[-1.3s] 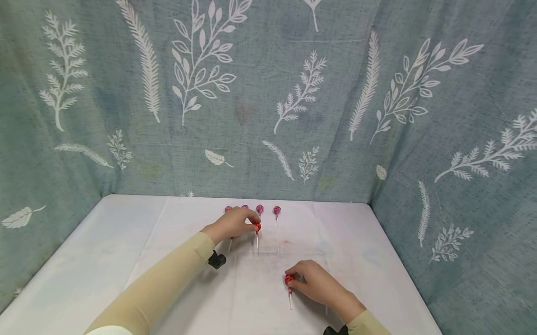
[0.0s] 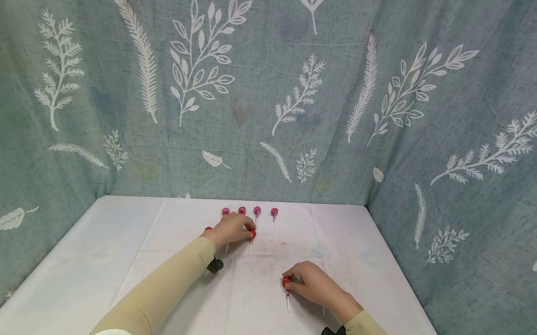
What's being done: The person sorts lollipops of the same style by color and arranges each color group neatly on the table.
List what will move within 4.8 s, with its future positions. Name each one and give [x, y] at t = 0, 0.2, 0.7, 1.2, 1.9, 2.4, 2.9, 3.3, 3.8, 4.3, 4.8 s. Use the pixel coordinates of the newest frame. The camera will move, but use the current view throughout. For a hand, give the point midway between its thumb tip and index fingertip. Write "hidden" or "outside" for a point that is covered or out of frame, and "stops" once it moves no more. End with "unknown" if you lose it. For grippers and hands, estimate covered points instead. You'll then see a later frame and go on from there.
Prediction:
red lollipop: [286, 284] [287, 283] [293, 264] [295, 247] [273, 232] [268, 236] stops
right hand: [273, 282] [274, 281] [280, 262] [281, 246] [260, 231] [256, 234] [258, 231] [276, 238] [303, 262] [310, 284] [311, 283]

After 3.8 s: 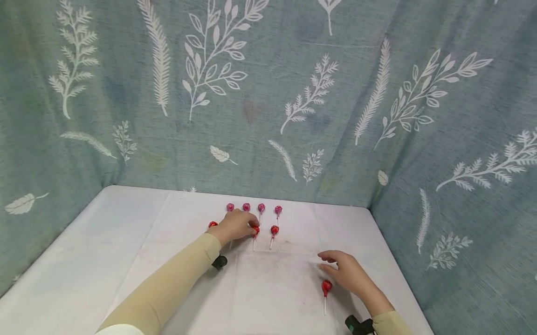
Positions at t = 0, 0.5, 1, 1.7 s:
red lollipop: [326, 288] [326, 288] [326, 285] [324, 258]
right hand: [307, 260] [313, 282] [314, 281] [314, 255]

